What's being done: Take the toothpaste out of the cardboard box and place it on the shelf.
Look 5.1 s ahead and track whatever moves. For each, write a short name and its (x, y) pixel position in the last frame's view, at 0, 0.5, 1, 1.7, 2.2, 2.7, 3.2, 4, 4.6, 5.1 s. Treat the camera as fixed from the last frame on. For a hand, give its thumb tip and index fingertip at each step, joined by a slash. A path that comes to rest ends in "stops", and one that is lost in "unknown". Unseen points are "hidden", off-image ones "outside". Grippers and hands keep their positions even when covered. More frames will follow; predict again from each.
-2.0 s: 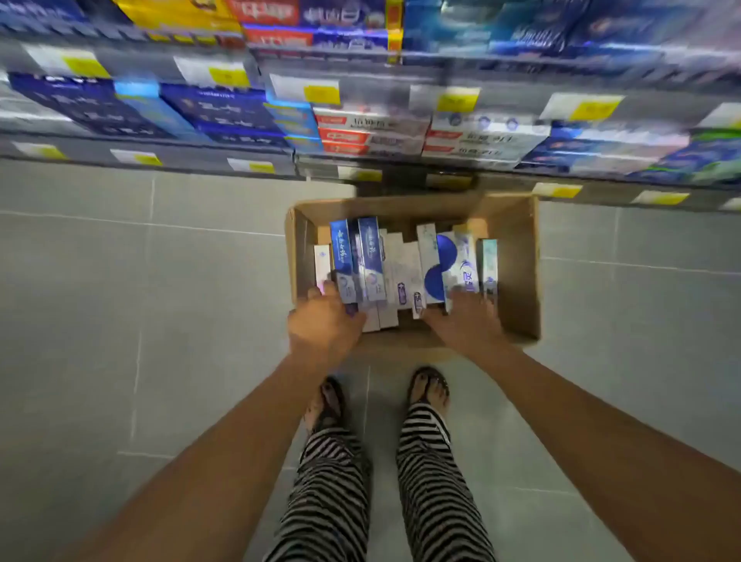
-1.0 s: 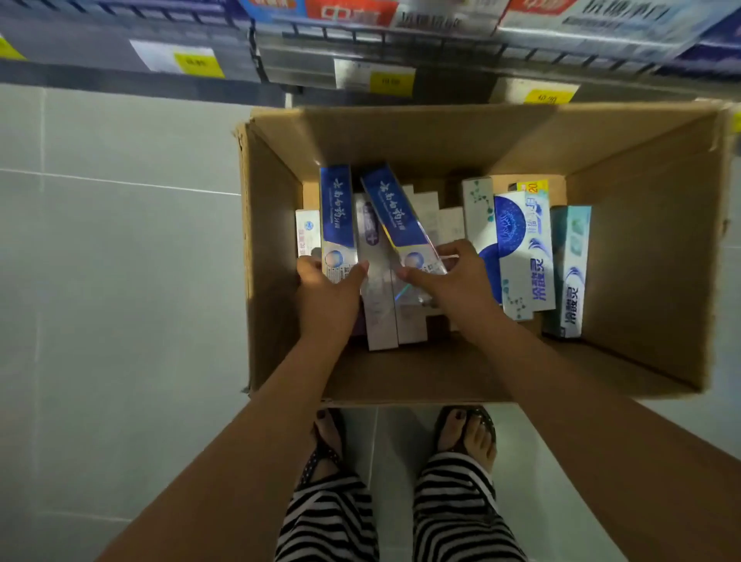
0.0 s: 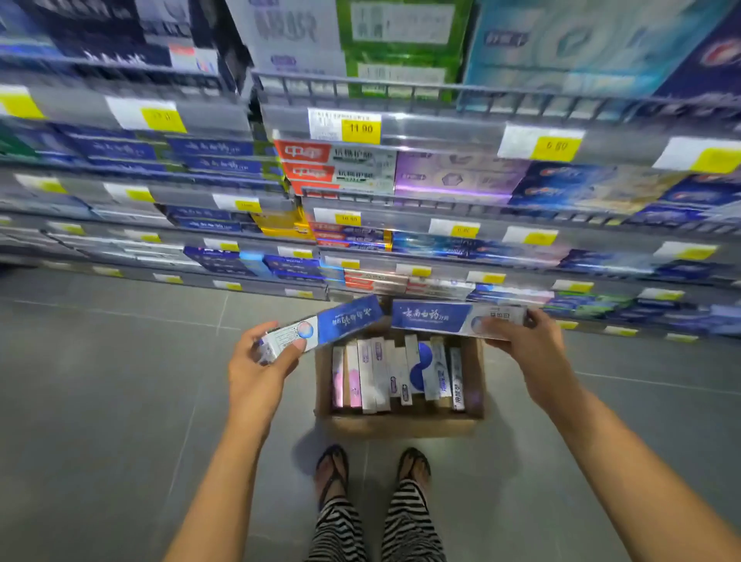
blue and silver toothpaste box: (459, 317) (716, 10) hidden hidden hidden hidden hidden hidden hidden hidden
blue and silver toothpaste box: (322, 328) (154, 119) hidden hidden hidden hidden hidden hidden hidden hidden
left hand: (300, 342)/(281, 324) outside unknown
right hand: (475, 320)/(487, 313) outside unknown

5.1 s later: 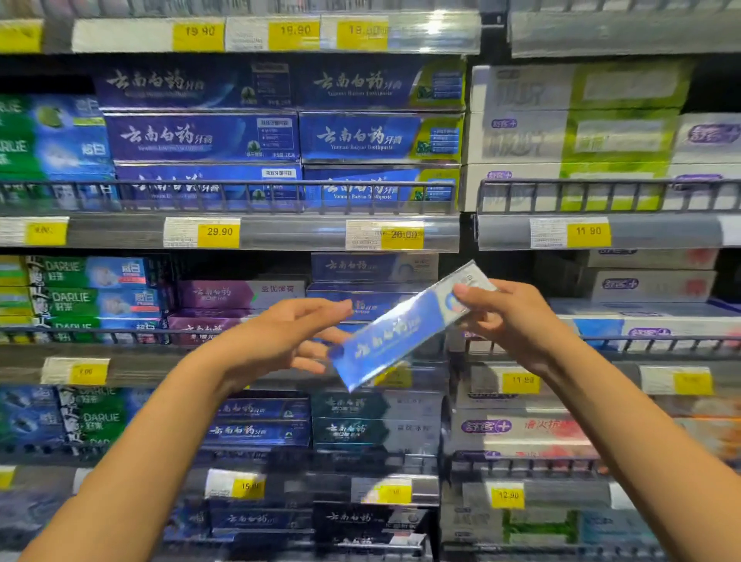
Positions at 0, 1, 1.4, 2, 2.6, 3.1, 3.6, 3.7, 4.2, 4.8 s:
blue and silver toothpaste box: (411, 326) (380, 278) (381, 277) (389, 278) stops
left hand: (356, 311)/(360, 317) (322, 263)/(315, 253) (321, 260)/(317, 254) (316, 293)/(296, 290) outside outside outside outside outside outside
right hand: (451, 291)/(447, 296) (421, 279)/(447, 256) (422, 277)/(445, 256) (483, 324)/(508, 291) outside outside outside outside outside outside

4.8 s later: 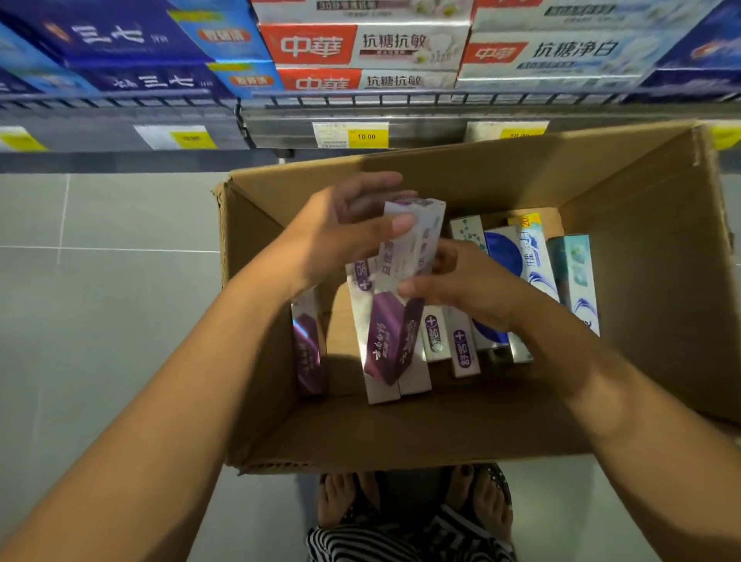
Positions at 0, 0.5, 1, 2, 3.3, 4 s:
purple and white toothpaste box: (402, 290) (452, 278) (454, 274) hidden hidden hidden
purple and white toothpaste box: (307, 336) (311, 336) (317, 355) hidden hidden hidden
left hand: (408, 226)/(405, 186) (329, 314)/(321, 255) (311, 336)/(317, 284) unknown
right hand: (403, 288)/(395, 257) (445, 271)/(447, 252) (454, 266)/(445, 247) unknown

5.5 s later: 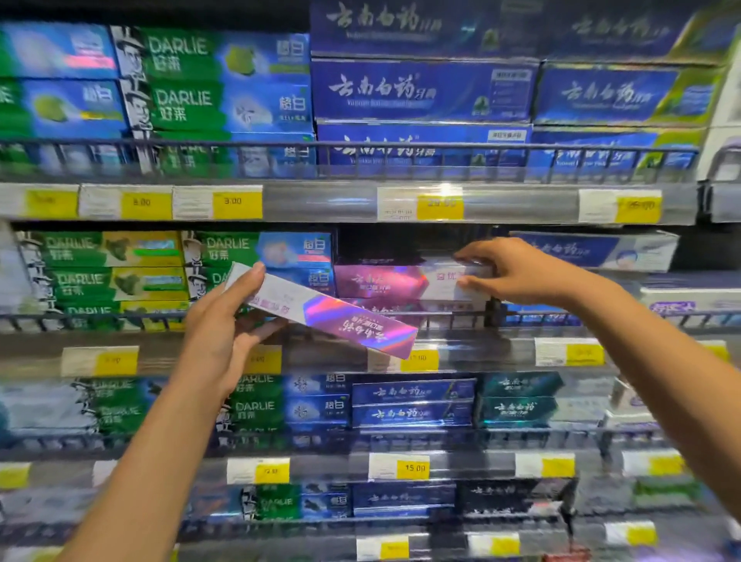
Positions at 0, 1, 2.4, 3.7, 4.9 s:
purple and white toothpaste box: (412, 282) (448, 296) stops
purple and white toothpaste box: (321, 311) (420, 256) (442, 265) (465, 254) (429, 250)
left hand: (261, 269)/(266, 274) (353, 229)/(352, 236) (377, 250)/(357, 224) (436, 332)/(403, 292) (388, 262)/(351, 227)
right hand: (456, 276)/(452, 250) (500, 262)/(480, 262) (533, 272)/(480, 260) (501, 239)/(490, 220) (470, 250)/(495, 231)

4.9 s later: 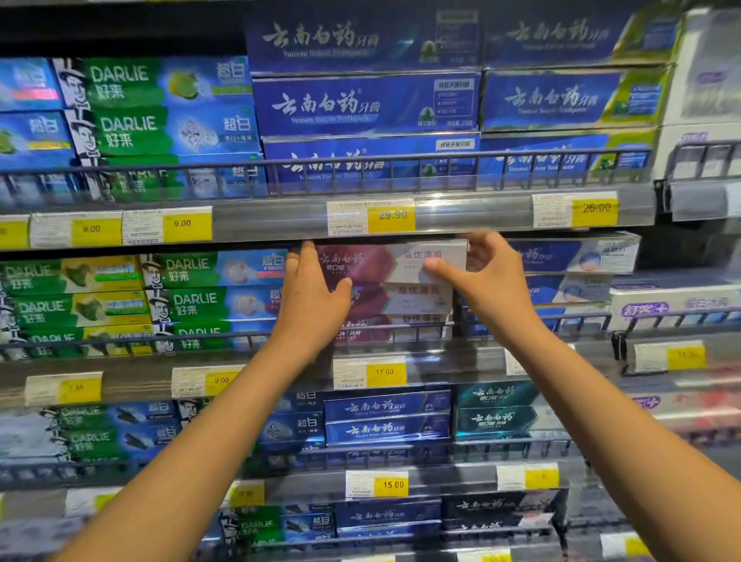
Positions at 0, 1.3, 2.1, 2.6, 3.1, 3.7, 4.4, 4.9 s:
left hand: (348, 276)/(310, 242) (391, 392)/(381, 358) outside outside outside outside outside outside
right hand: (426, 260)/(454, 239) (494, 383)/(530, 357) outside outside outside outside outside outside

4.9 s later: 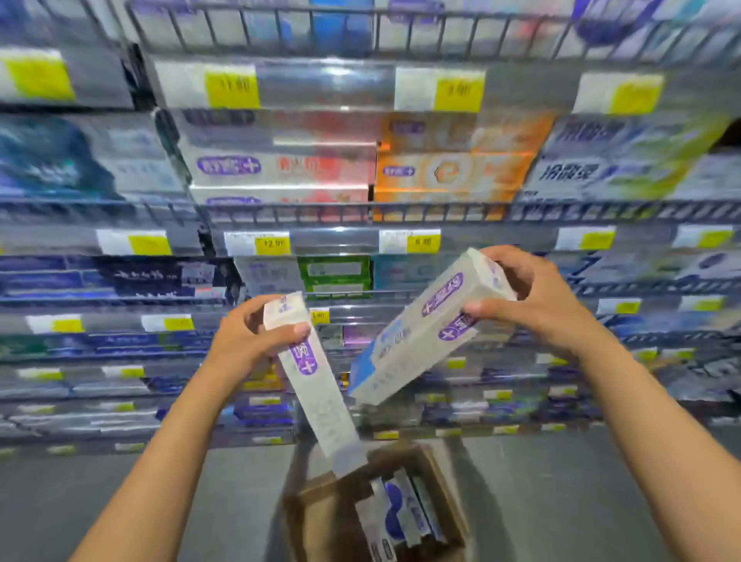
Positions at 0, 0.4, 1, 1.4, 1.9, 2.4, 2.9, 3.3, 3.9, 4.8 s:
white toothpaste box with purple logo and blue end: (428, 327) (534, 85) outside outside (346, 121) (377, 90) outside outside outside outside
white toothpaste box with purple logo and blue end: (314, 385) (258, 323) (234, 352) (245, 352) (214, 316) (191, 322) (116, 345) outside outside outside
left hand: (309, 336)/(297, 306) (237, 182)/(266, 166) (249, 231)/(290, 202) (199, 132)/(280, 139) (166, 87)/(234, 108) (174, 115)/(245, 117) (105, 167)/(184, 152) outside/(118, 117) outside/(69, 25) outside/(71, 5)
right hand: (465, 314)/(465, 270) outside outside (529, 76)/outside (461, 150)/(420, 158) (424, 218)/(343, 167) outside outside outside outside

